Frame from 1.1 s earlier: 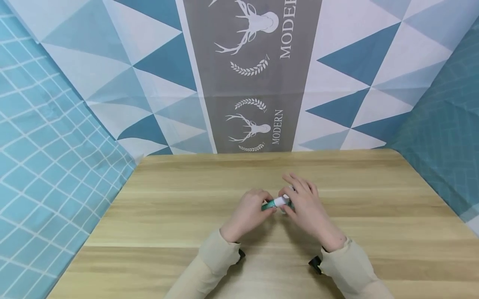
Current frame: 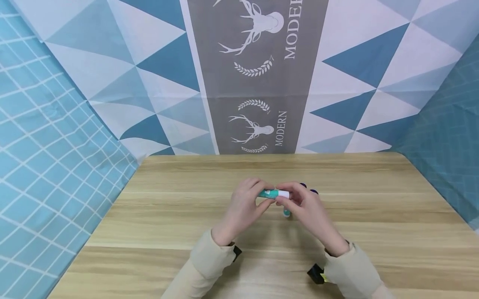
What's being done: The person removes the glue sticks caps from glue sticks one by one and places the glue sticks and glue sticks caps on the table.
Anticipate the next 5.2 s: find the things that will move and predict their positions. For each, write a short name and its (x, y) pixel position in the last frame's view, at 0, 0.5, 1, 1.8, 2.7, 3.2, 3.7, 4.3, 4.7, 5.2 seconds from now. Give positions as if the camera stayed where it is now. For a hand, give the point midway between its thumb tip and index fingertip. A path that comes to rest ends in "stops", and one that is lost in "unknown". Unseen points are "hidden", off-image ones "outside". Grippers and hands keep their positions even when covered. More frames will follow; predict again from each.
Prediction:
teal glue stick: (269, 194) (268, 193) (268, 194) (268, 194) (266, 194) (266, 193) (264, 190) (257, 185) (250, 182) (244, 179)
white glue stick cap: (284, 194) (283, 193) (284, 194) (284, 194) (285, 194) (287, 193) (290, 190) (296, 187) (307, 180) (316, 176)
left hand: (271, 197) (270, 195) (269, 196) (268, 196) (267, 196) (266, 193) (263, 191) (255, 184) (250, 182) (244, 180)
right hand: (273, 195) (275, 194) (274, 196) (274, 196) (275, 196) (276, 195) (280, 192) (286, 186) (302, 176) (310, 173)

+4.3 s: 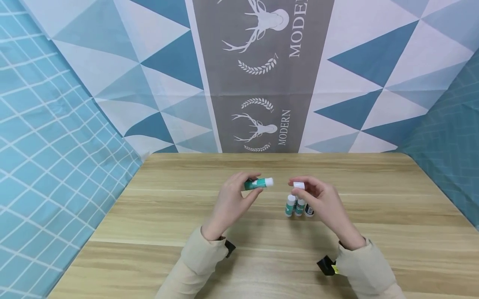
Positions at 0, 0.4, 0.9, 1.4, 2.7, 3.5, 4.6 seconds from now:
teal glue stick: (259, 184) (252, 181) (247, 177) (242, 176) (238, 187) (239, 194) (238, 195)
white glue stick cap: (299, 186) (310, 180) (319, 175) (326, 176) (326, 193) (323, 201) (325, 205)
left hand: (257, 183) (252, 181) (246, 178) (242, 178) (237, 187) (235, 193) (235, 194)
right hand: (289, 186) (304, 175) (313, 173) (321, 177) (321, 195) (320, 206) (322, 209)

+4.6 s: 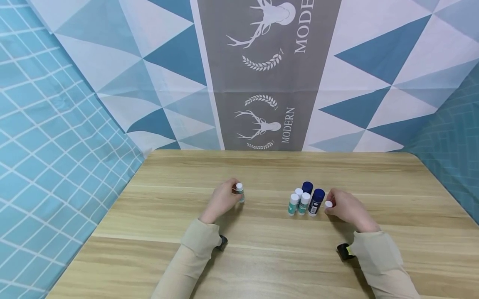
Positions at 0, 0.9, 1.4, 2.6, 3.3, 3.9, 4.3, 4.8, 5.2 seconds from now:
teal glue stick: (293, 208) (293, 208) (293, 208) (293, 208) (292, 209) (288, 203) (279, 197) (273, 192) (270, 190)
white glue stick cap: (294, 198) (294, 198) (294, 198) (294, 198) (293, 200) (292, 198) (290, 195) (289, 192) (286, 190)
left hand: (238, 192) (239, 185) (252, 184) (290, 212) (288, 210) (285, 207) (279, 201) (273, 194) (270, 193)
right hand: (325, 209) (329, 194) (327, 182) (290, 200) (289, 202) (289, 200) (288, 197) (285, 194) (280, 193)

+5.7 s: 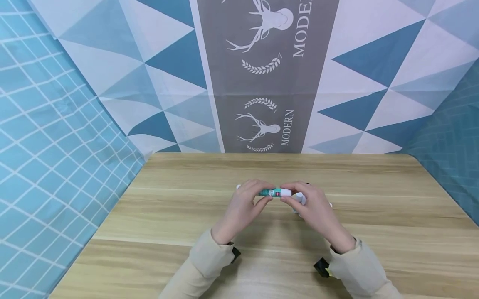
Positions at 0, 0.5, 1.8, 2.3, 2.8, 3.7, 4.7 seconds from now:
teal glue stick: (269, 193) (270, 194) (267, 191) (259, 184) (253, 181) (237, 174) (230, 181)
white glue stick cap: (286, 193) (287, 194) (290, 193) (295, 190) (303, 184) (325, 177) (336, 185)
left hand: (270, 195) (270, 195) (264, 194) (257, 185) (251, 182) (236, 172) (227, 182)
right hand: (277, 195) (278, 197) (281, 196) (287, 192) (295, 187) (318, 178) (328, 188)

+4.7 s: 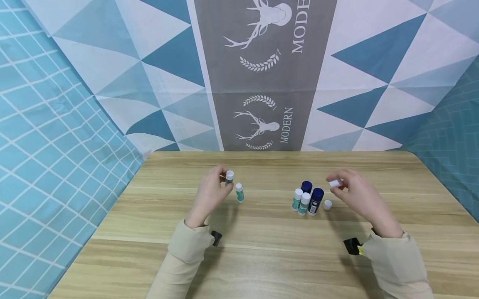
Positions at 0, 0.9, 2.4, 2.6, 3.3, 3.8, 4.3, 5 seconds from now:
teal glue stick: (228, 179) (227, 187) (224, 196) stops
white glue stick cap: (335, 183) (340, 187) (343, 208) stops
left hand: (226, 181) (223, 187) (220, 195) (219, 196) (220, 198) (220, 195) (220, 188) (232, 185)
right hand: (327, 186) (335, 186) (340, 211) (340, 212) (342, 213) (340, 211) (340, 202) (333, 189)

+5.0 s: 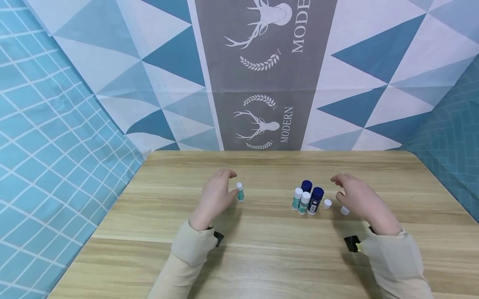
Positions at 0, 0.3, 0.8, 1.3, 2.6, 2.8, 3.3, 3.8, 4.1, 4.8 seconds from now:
teal glue stick: (297, 202) (297, 202) (297, 202) (297, 202) (294, 202) (293, 201) (282, 200) (275, 202) (270, 202) (266, 201)
white glue stick cap: (299, 192) (299, 192) (299, 192) (299, 192) (297, 196) (297, 196) (292, 197) (286, 198) (283, 199) (281, 199)
left hand: (233, 184) (239, 189) (253, 195) (272, 197) (294, 202) (293, 203) (283, 204) (277, 205) (272, 204) (269, 203)
right hand: (333, 188) (328, 179) (310, 183) (299, 190) (295, 197) (294, 198) (291, 199) (284, 199) (277, 203) (274, 205)

